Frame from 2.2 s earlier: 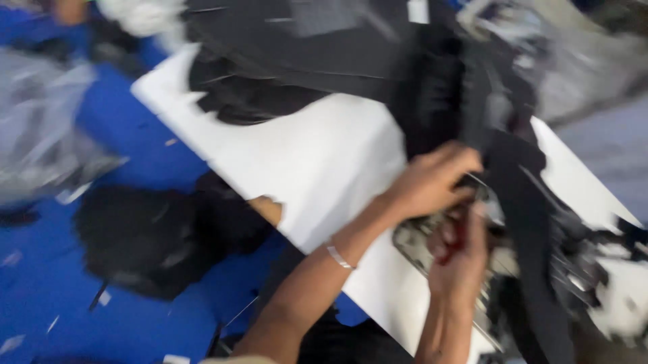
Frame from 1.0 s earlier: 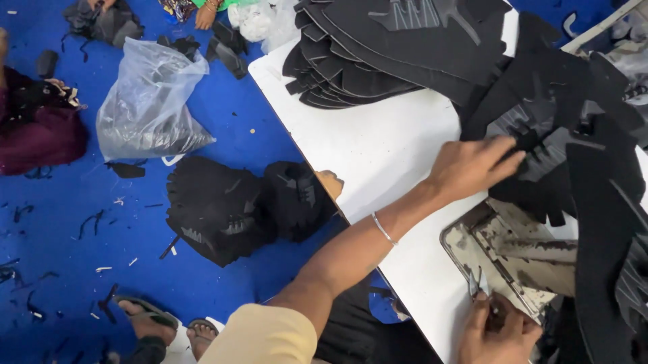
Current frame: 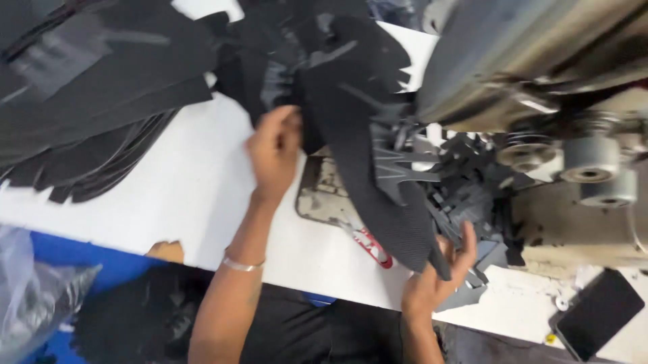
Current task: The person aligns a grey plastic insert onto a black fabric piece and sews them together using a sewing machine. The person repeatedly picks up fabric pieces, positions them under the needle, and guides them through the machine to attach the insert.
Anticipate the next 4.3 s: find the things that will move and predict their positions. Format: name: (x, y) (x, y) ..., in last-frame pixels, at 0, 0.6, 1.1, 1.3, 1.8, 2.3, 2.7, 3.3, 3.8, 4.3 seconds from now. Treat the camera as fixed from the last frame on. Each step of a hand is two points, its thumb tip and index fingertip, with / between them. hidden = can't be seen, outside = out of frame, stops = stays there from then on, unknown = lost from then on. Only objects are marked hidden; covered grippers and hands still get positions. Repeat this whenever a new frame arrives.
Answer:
black fabric shoe upper with grey inserts: (373, 162) (409, 179) (386, 184) (393, 179) (376, 163) (379, 171) stops
black fabric shoe upper with grey inserts: (278, 71) (292, 75) stops
left hand: (297, 120)/(296, 111) (390, 148)/(385, 120) (384, 148)/(376, 135) (383, 137)/(383, 118) (376, 126)/(356, 71) (372, 156)/(363, 125) (370, 158)/(362, 126) (377, 156)/(369, 124) (382, 154)/(369, 124) (395, 157)/(375, 125)
right hand: (431, 243)/(446, 226) (505, 183)/(537, 165) (417, 167)/(419, 143) (414, 169)/(420, 140) (383, 194)/(410, 149) (403, 163)/(416, 160) (425, 161)/(423, 160) (423, 154)/(429, 170) (418, 155)/(418, 168) (424, 155)/(426, 166)

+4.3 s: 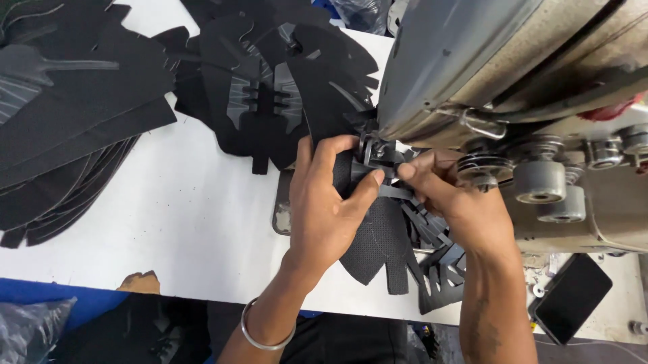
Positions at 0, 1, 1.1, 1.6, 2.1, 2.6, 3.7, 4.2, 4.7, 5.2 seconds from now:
black fabric shoe upper with grey inserts: (364, 182) (365, 177) (364, 177) (363, 181) (329, 175) (326, 163) (381, 186) (376, 177) (364, 171) (359, 172)
left hand: (379, 173)/(356, 142) (382, 170)/(357, 142) (381, 170)/(357, 142) (371, 172)/(361, 131) (355, 153)/(392, 125) (364, 142)/(386, 128) (369, 168)/(363, 133) (355, 153)/(351, 122) (359, 155)/(359, 122) (354, 170)/(355, 164)
right hand: (407, 167)/(409, 178) (405, 171)/(416, 152) (398, 173)/(410, 145) (395, 177)/(388, 152) (367, 178)/(404, 148) (367, 167)/(406, 143) (452, 217)/(475, 181) (502, 246)/(545, 179) (631, 317)/outside (452, 184)/(474, 154)

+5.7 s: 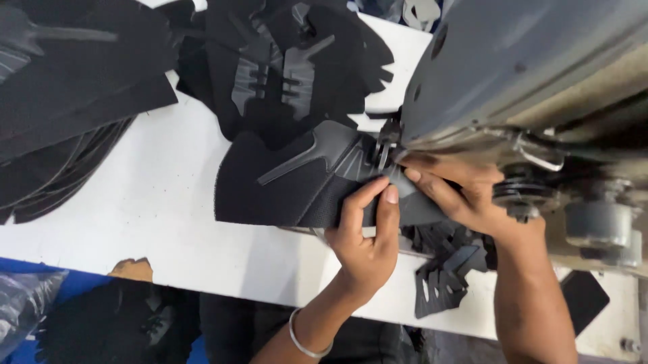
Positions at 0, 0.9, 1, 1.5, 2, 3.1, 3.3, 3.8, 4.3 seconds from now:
black fabric shoe upper with grey inserts: (329, 177) (374, 189) (372, 191) (362, 190) (369, 185) stops
left hand: (392, 191)/(383, 181) (377, 187)/(358, 156) (375, 188)/(358, 157) (366, 187)/(351, 155) (368, 191)/(349, 159) (379, 177)/(356, 147) (375, 180)/(358, 148) (365, 178)/(354, 148) (382, 181)/(357, 148)
right hand: (421, 178)/(414, 162) (440, 188)/(429, 170) (433, 179)/(427, 162) (402, 174)/(402, 170) (415, 175)/(410, 182) (421, 175)/(419, 188) (407, 176)/(422, 189) (403, 179)/(414, 186) (439, 190)/(447, 175)

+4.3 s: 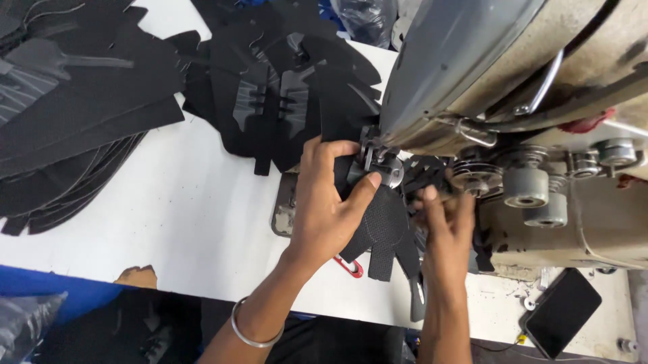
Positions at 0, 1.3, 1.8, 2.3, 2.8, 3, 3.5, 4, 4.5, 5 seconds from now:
black fabric shoe upper with grey inserts: (367, 182) (370, 182) (335, 176) (336, 168) (338, 173) (336, 174) (347, 187) (362, 174) (361, 167) (355, 165)
left hand: (377, 176)/(354, 148) (370, 175)/(359, 138) (349, 154)/(359, 146) (357, 147)/(383, 137) (361, 151)/(386, 135) (360, 150)/(387, 134) (354, 146)/(381, 108) (351, 168)/(348, 137) (349, 161)/(349, 132) (362, 185)/(356, 171)
right hand: (429, 188)/(437, 175) (390, 178)/(384, 135) (363, 181)/(393, 149) (377, 197)/(432, 173) (345, 240)/(387, 205) (358, 246)/(379, 208) (369, 242)/(378, 226) (388, 229)/(409, 196) (393, 215)/(411, 182) (425, 174)/(438, 153)

